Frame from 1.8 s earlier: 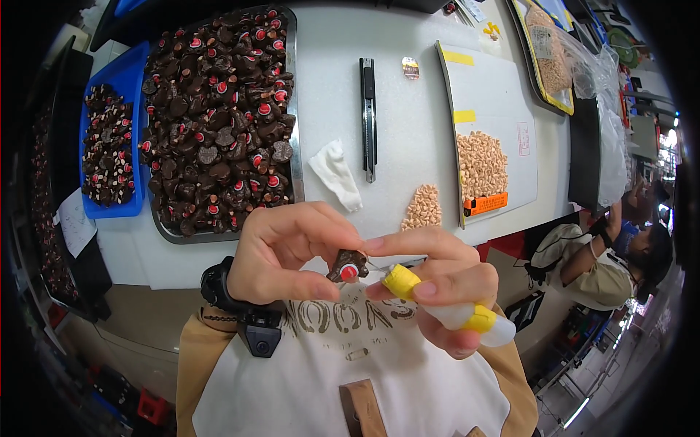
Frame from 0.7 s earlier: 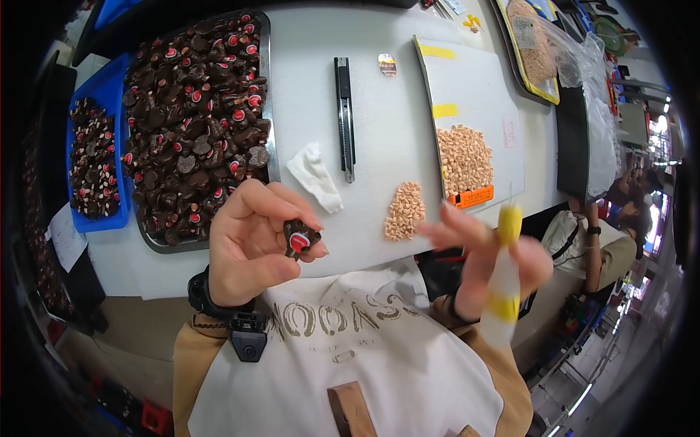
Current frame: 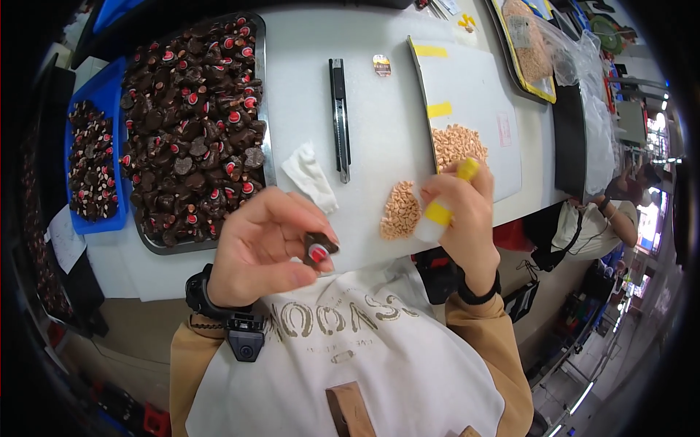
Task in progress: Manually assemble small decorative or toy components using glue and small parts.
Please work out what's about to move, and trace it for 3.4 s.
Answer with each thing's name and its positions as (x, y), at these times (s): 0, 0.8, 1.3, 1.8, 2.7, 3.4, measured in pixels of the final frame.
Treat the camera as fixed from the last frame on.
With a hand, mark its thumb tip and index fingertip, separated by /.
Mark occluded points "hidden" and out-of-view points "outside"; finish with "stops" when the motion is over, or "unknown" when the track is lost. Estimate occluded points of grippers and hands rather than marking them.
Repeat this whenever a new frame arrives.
glue bottle with yellow tape: (445, 203) (444, 288) (410, 290) (406, 277) (494, 126) (532, 206)
brown figurine with red dot: (318, 249) (340, 271) (324, 251) (325, 254) (323, 242) (342, 270)
tiny beige part: hidden hidden (332, 287) (332, 274) hidden (350, 262)
left hand: (313, 281)/(321, 223) (329, 297)/(351, 224) (324, 270)/(314, 258) (325, 265)/(322, 264) (326, 267)/(329, 224) (335, 293)/(359, 231)
right hand: (431, 205)/(430, 195) (361, 294)/(375, 284) (332, 298)/(363, 289) (329, 282)/(383, 266) (483, 129)/(492, 115) (480, 198)/(501, 174)

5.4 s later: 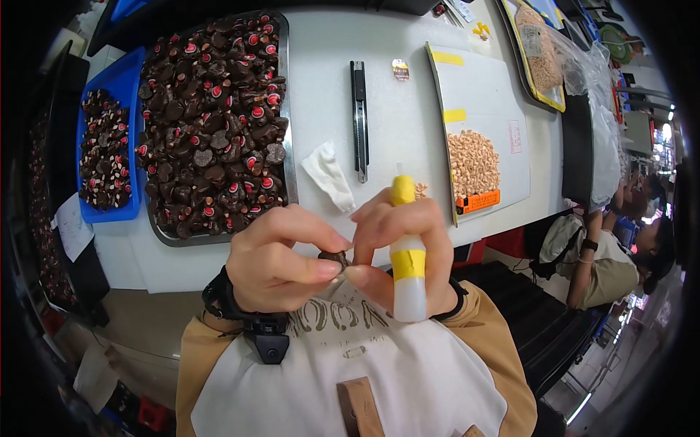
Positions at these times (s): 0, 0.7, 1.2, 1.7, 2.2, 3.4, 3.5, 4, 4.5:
glue bottle with yellow tape: (407, 251) (422, 281) (431, 284) (479, 275) (492, 274) (435, 288) (434, 289) (432, 291) (433, 296)
brown figurine with red dot: (334, 260) (345, 255) (345, 254) (88, 167) hidden hidden hidden hidden hidden
brown figurine with red dot: hidden hidden hidden hidden (137, 155) (331, 243) (332, 245) (330, 244) (324, 236)
left hand: (339, 266)/(334, 270) (348, 271)/(343, 244) (347, 274)/(352, 231) (95, 175)/(80, 148) (139, 165)/(133, 147) (308, 261)/(311, 226) (308, 263)/(311, 228) (305, 262)/(308, 231) (302, 256)/(302, 223)
right hand: (352, 271)/(380, 240) (356, 263)/(372, 270) (363, 265)/(398, 274) (416, 255)/(477, 242) (429, 259)/(487, 242) (464, 330)/(388, 258) (457, 322)/(386, 258) (464, 326)/(385, 269) (445, 343)/(395, 279)

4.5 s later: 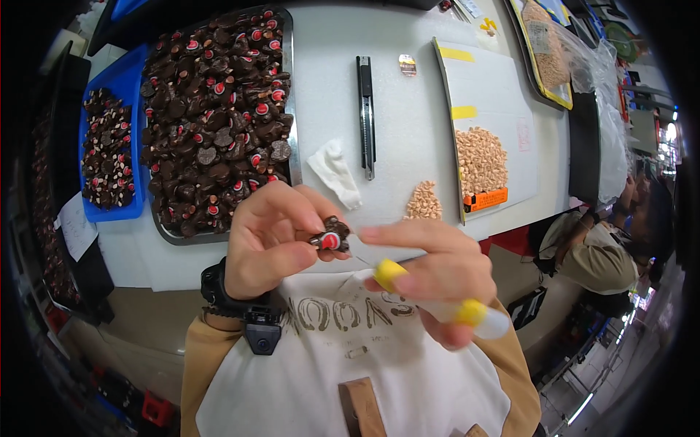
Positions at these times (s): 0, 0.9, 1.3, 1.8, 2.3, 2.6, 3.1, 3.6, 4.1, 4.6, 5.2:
glue bottle with yellow tape: (441, 299) (450, 197) (437, 261) (420, 212) (433, 260) (438, 259) (466, 283) (427, 276) (425, 273) (471, 265) (513, 130)
brown figurine with red dot: (330, 237) (343, 254) (364, 273) (368, 263) (363, 293) (364, 289) (351, 252) (342, 246) (346, 244) (341, 257) (332, 256)
tiny beige part: hidden hidden (379, 230) (395, 202) (386, 222) (380, 237) (405, 263) (350, 269) (351, 264) (342, 251) (351, 251)
left hand: (308, 257)/(307, 223) (325, 278)/(341, 223) (345, 296)/(378, 226) (354, 280)/(375, 206) (341, 315)/(385, 236) (343, 316)/(382, 236) (340, 279)/(360, 210) (343, 268)/(333, 249) (341, 256)/(339, 249) (343, 275)/(342, 240) (332, 281)/(331, 238)
right hand: (453, 347)/(402, 282) (447, 193)/(445, 182) (396, 254)/(405, 244) (411, 218)/(406, 195) (392, 258)/(394, 245) (387, 255)/(396, 245) (395, 267)/(432, 279) (348, 274)/(399, 260) (356, 267)/(396, 258) (397, 268)/(454, 242) (503, 131)/(509, 113)

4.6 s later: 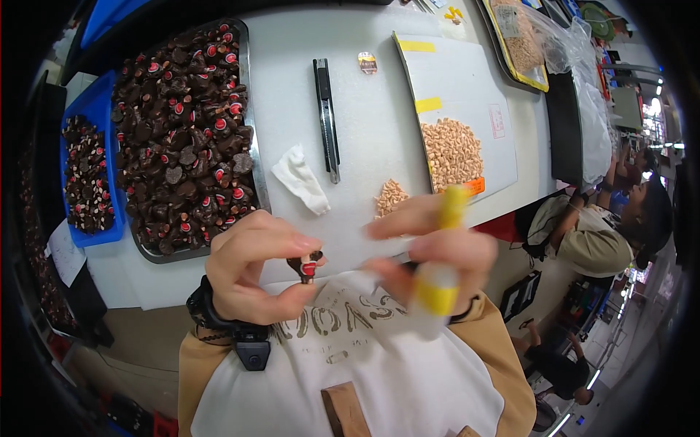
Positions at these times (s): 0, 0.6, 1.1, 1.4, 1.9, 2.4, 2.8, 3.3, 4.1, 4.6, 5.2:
glue bottle with yellow tape: (440, 264) (486, 117) (500, 167) (528, 146) (386, 249) (394, 247) (399, 258) (399, 262) (529, 345) (417, 433) hidden
brown figurine with red dot: (306, 264) (297, 265) (321, 269) (321, 264) (329, 276) (324, 274) (321, 274) (316, 248) (321, 263) (330, 257) (143, 302)
tiny beige part: (306, 259) (316, 258) (324, 257) (325, 252) (336, 265) (331, 263) (328, 262) (313, 236) hidden hidden hidden
left hand: (311, 282)/(303, 248) (301, 289)/(293, 246) (314, 291)/(337, 237) (315, 286)/(340, 234) (317, 294)/(338, 217) (308, 296)/(335, 221) (306, 293)/(335, 219) (313, 272)/(319, 214) (317, 285)/(334, 244) (320, 280)/(333, 241) (143, 323)/(124, 262)
right hand: (364, 272)/(415, 243) (476, 120)/(480, 100) (459, 163)/(480, 139) (507, 130)/(524, 117) (353, 259)/(349, 237) (344, 247)/(345, 239) (350, 262)/(358, 244) (346, 264)/(353, 257) outside/(549, 390) outside/(585, 361) outside/(617, 298)

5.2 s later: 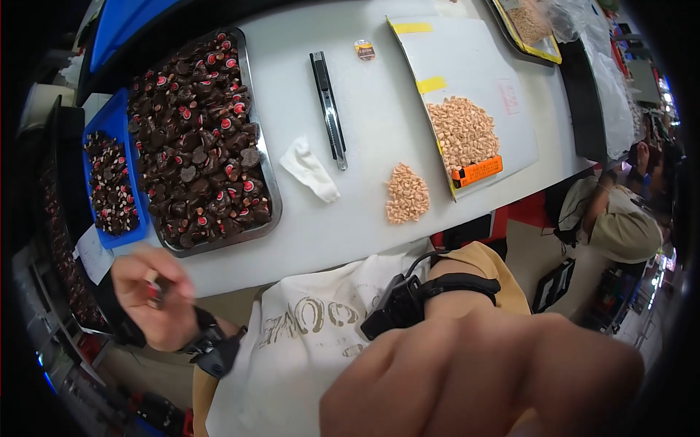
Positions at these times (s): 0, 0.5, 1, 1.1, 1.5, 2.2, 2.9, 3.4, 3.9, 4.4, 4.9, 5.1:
glue bottle with yellow tape: hidden hidden outside outside (489, 394) (449, 434) (444, 412) (534, 327) (464, 289) (437, 256) (417, 275) (411, 276)
brown figurine with red dot: hidden hidden hidden hidden hidden hidden hidden (144, 186) (288, 254) (299, 239) (311, 242) (311, 248)
left hand: (157, 309)/(141, 256) (109, 209)/(96, 187) (172, 233)/(156, 203) (174, 235)/(157, 206) (168, 236)/(151, 210) (155, 243)/(132, 213) (135, 206)/(131, 183) (137, 199)/(133, 183) (283, 281)/(296, 237) (283, 265)/(289, 206) (290, 268)/(298, 213) (291, 271)/(295, 218)

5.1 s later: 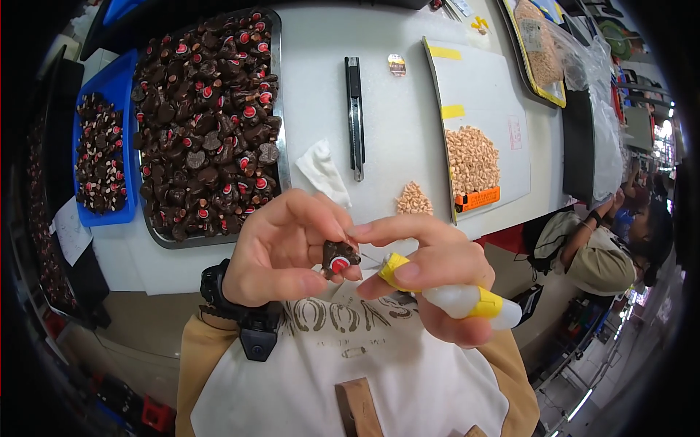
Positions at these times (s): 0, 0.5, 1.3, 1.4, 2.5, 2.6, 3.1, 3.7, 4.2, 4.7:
glue bottle with yellow tape: (452, 293) (440, 296) (437, 294) (437, 294) (424, 189) (422, 190) (479, 237) (445, 283) (429, 264) (410, 251)
brown figurine with red dot: (340, 258) (338, 260) (332, 248) (332, 248) (323, 239) (322, 239) (365, 282) (363, 278) (351, 248) (354, 247)
tiny beige part: hidden hidden hidden hidden hidden hidden hidden (374, 253) (365, 236) (356, 220)
left hand: (314, 279)/(327, 225) (315, 288)/(333, 231) (304, 267)/(325, 215) (304, 266)/(324, 214) (302, 259)/(316, 207) (300, 260)/(315, 207) (350, 307)/(381, 235) (342, 306)/(375, 245) (339, 270)/(363, 223) (342, 270)/(363, 218)
right hand: (493, 342)/(393, 264) (475, 344)/(386, 269) (476, 340)/(385, 269) (476, 338)/(385, 269) (423, 192)/(418, 173) (428, 190)/(418, 173) (436, 208)/(468, 205) (380, 260)/(424, 269) (369, 267)/(383, 262) (365, 243)/(385, 228)

